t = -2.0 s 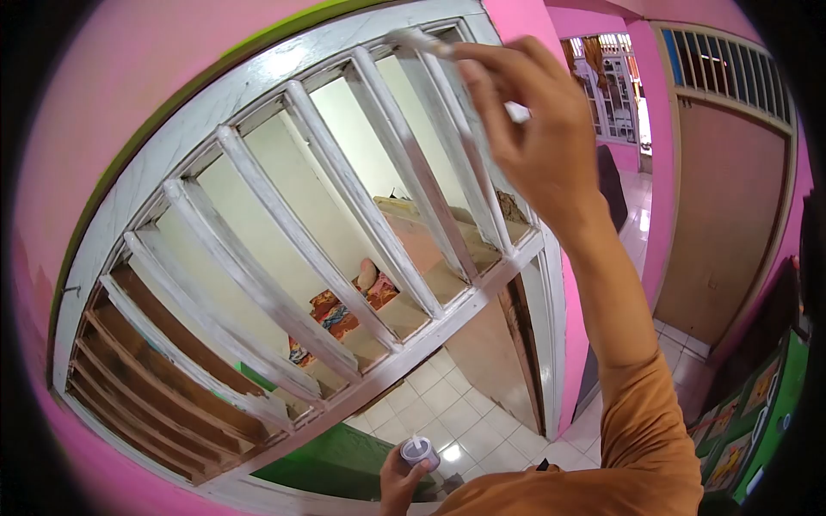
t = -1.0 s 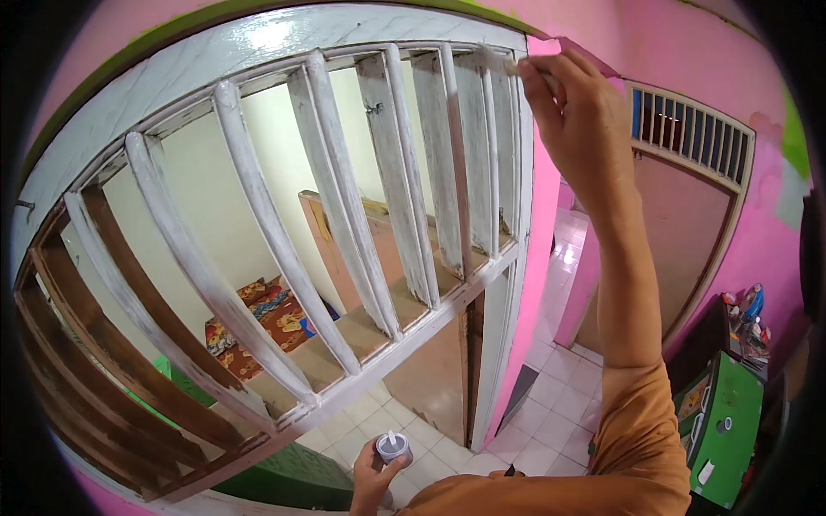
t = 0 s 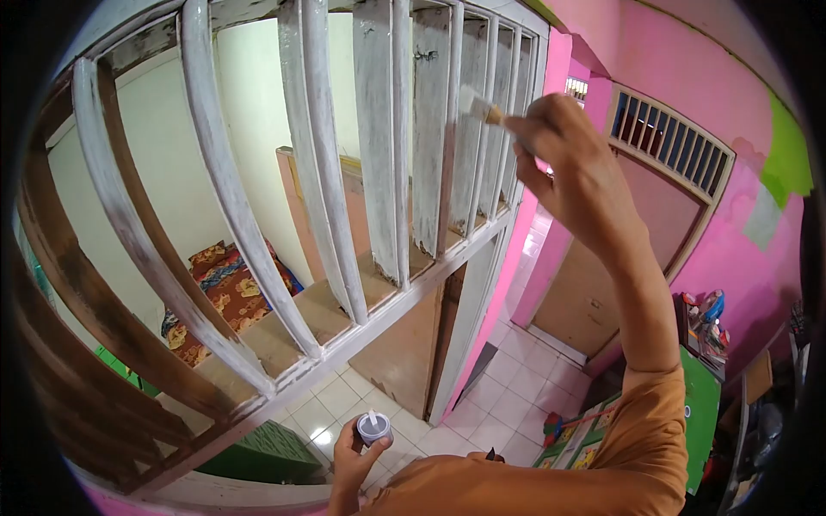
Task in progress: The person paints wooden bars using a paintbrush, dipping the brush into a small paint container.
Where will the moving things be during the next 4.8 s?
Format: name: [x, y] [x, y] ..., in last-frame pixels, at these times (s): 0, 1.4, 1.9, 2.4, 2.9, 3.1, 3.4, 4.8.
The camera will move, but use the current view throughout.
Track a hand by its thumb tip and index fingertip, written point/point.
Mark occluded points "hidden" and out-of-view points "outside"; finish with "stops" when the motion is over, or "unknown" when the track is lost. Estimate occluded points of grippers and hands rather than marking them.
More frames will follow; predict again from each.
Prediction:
wooden-handled paintbrush: [498, 117] [490, 110] [478, 142] [493, 93] [492, 140] [476, 209] [470, 202] [507, 199]
right hand: [528, 150]/[514, 126] [512, 135]/[516, 128] [502, 154]/[503, 137] [503, 126]/[509, 117] [508, 186]/[513, 184] [494, 234]/[503, 234] [484, 239]/[484, 227] [534, 238]/[538, 203]

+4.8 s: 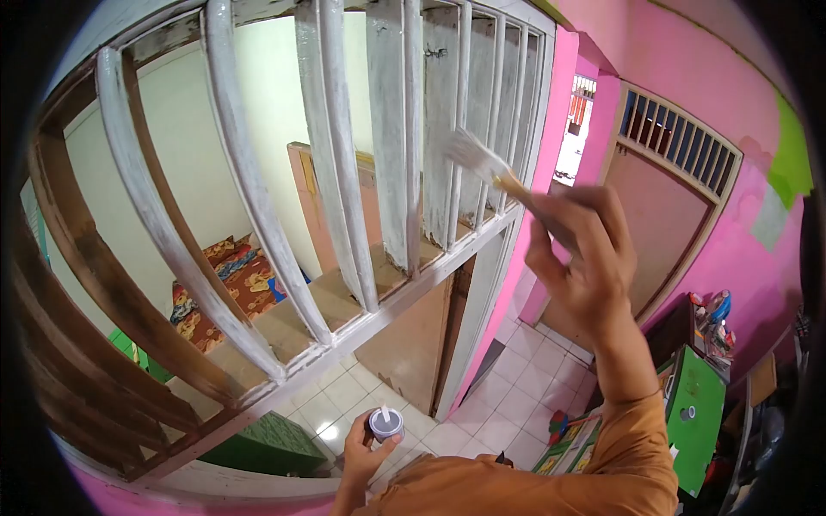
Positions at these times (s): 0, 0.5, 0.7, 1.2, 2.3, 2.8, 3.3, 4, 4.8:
wooden-handled paintbrush: [514, 188] [480, 22] [573, 108] [468, 367] [434, 342] [407, 250] [397, 225] [384, 294] [370, 302]
left hand: [399, 436]/[379, 411] [391, 440]/[372, 417] [388, 439]/[367, 416] [390, 439]/[366, 413] [401, 433]/[372, 409] [398, 439]/[366, 416] stops
right hand: [541, 227]/[544, 192] [504, 49]/[491, 18] [612, 146]/[615, 128] [489, 364]/[486, 361] [473, 356]/[461, 335] [414, 276]/[412, 238] [416, 253]/[409, 227] [404, 323]/[399, 285] [399, 325]/[393, 298]

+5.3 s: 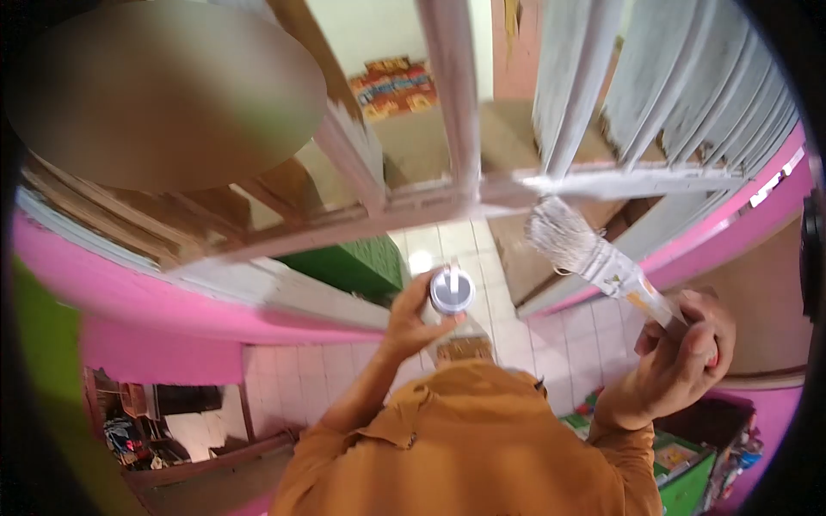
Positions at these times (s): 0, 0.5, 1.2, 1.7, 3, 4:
wooden-handled paintbrush: [632, 290] [505, 294] [477, 280] [481, 289] [490, 312] [415, 119]
small paint container with stir stick: [452, 290] [452, 290] [439, 290] [443, 287] [436, 276] [421, 292]
left hand: [460, 319]/[444, 269] [461, 317]/[451, 266] [446, 317]/[438, 265] [450, 315]/[442, 264] [447, 311]/[430, 250] [432, 317]/[415, 267]
right hand: [693, 334]/[679, 300] [518, 290]/[527, 287] [486, 268]/[492, 268] [491, 286]/[493, 280] [518, 344]/[521, 319] [502, 220]/[485, 149]

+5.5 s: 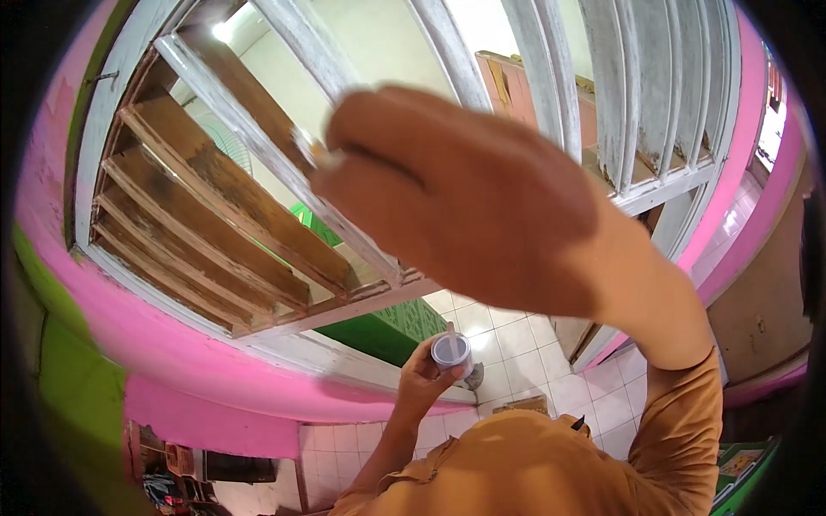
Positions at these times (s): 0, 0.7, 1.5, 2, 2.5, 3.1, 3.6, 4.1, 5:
wooden-handled paintbrush: [314, 152] [251, 77] [185, 35] [169, 27] [157, 35] [151, 39] [140, 32] [172, 53] [205, 37]
small paint container with stir stick: [450, 352] [445, 357] [440, 357] [442, 358] [441, 357] [437, 359] [435, 356] [436, 362] [440, 363]
left hand: [462, 369]/[448, 337] [455, 372]/[441, 340] [450, 372]/[436, 342] [451, 371]/[438, 340] [450, 373]/[438, 342] [446, 372]/[435, 343] [445, 372]/[434, 341] [446, 376]/[434, 346] [451, 378]/[439, 349]
right hand: [361, 200]/[356, 180] [316, 83]/[311, 71] outside [252, 5]/outside [214, 57]/[207, 18] [216, 25]/outside [241, 5]/outside outside [336, 22]/[304, 10]

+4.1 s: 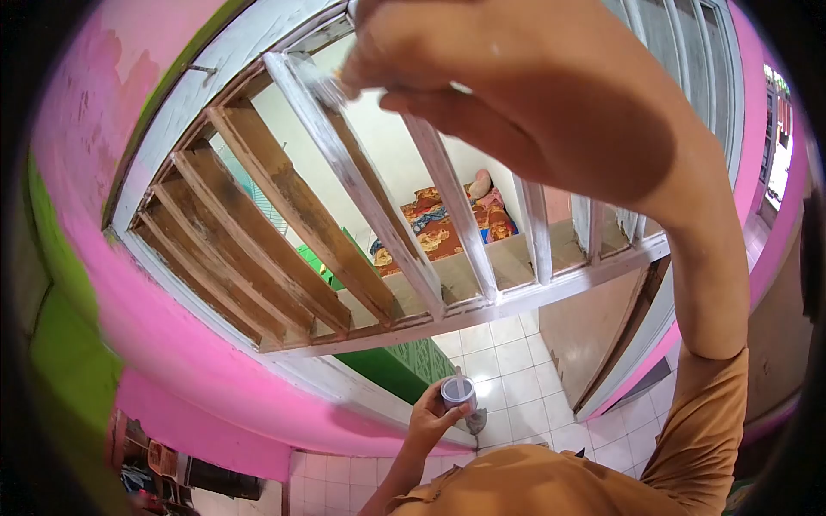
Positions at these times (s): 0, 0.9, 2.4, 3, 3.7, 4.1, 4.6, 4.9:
wooden-handled paintbrush: [339, 86] [358, 81] [406, 182] [404, 158] [401, 155] [416, 186] [439, 253] [441, 244]
right hand: [441, 83]/[439, 50] [461, 103]/[441, 88] [455, 164]/[430, 142] [458, 187]/[435, 163] [468, 204]/[463, 182] [469, 221]/[448, 197] [489, 278]/[463, 249] [491, 273]/[457, 241]

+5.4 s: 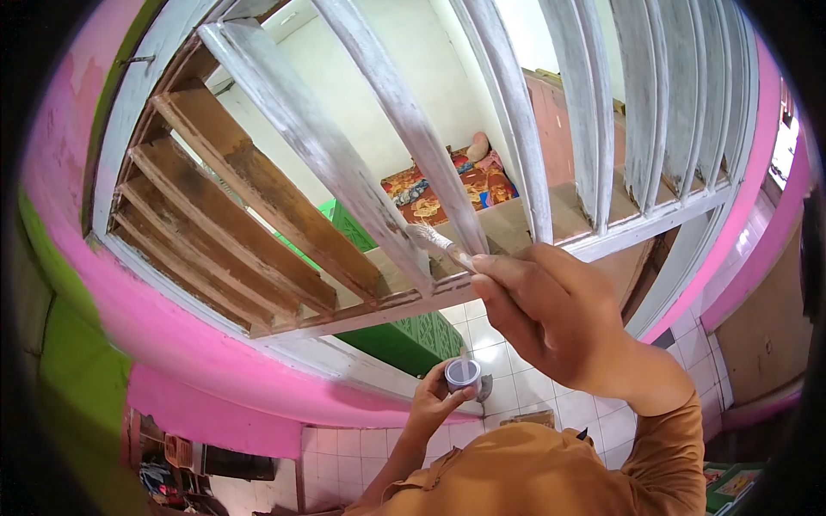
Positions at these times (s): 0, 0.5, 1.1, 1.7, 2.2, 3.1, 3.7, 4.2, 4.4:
wooden-handled paintbrush: [462, 259] [433, 226] [447, 261] [442, 242] [442, 246] [335, 81] [320, 116] [259, 164] [300, 212]
right hand: [487, 290]/[481, 259] [460, 250]/[455, 222] [479, 281]/[467, 256] [466, 263]/[465, 246] [463, 261]/[461, 247] [372, 96]/[389, 92] [385, 152]/[375, 124] [333, 266]/[286, 216] [368, 274]/[294, 242]

